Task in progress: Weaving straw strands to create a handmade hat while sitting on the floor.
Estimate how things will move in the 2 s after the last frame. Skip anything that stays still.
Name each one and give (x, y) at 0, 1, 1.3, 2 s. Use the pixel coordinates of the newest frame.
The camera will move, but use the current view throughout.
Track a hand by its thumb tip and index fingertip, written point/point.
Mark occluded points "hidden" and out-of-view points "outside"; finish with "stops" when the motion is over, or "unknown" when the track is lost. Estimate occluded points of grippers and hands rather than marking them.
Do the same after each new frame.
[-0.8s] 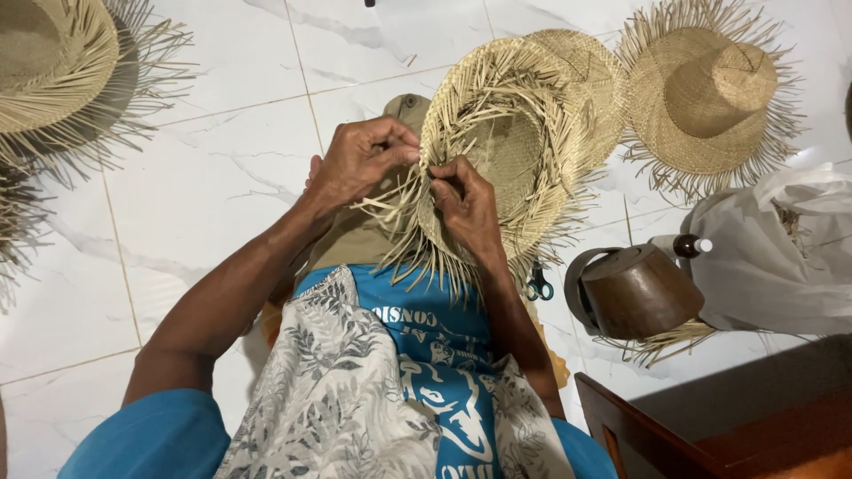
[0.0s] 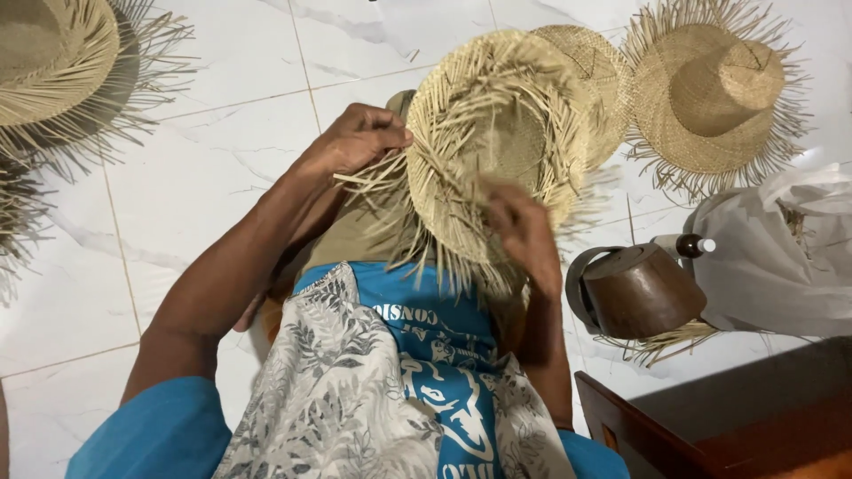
left hand: (404, 142)/(403, 147) (405, 157)/(408, 166) (405, 159)/(411, 170) (406, 162)/(401, 176)
right hand: (491, 198)/(480, 179) (440, 193)/(426, 173) (442, 193)/(426, 171) (446, 190)/(431, 173)

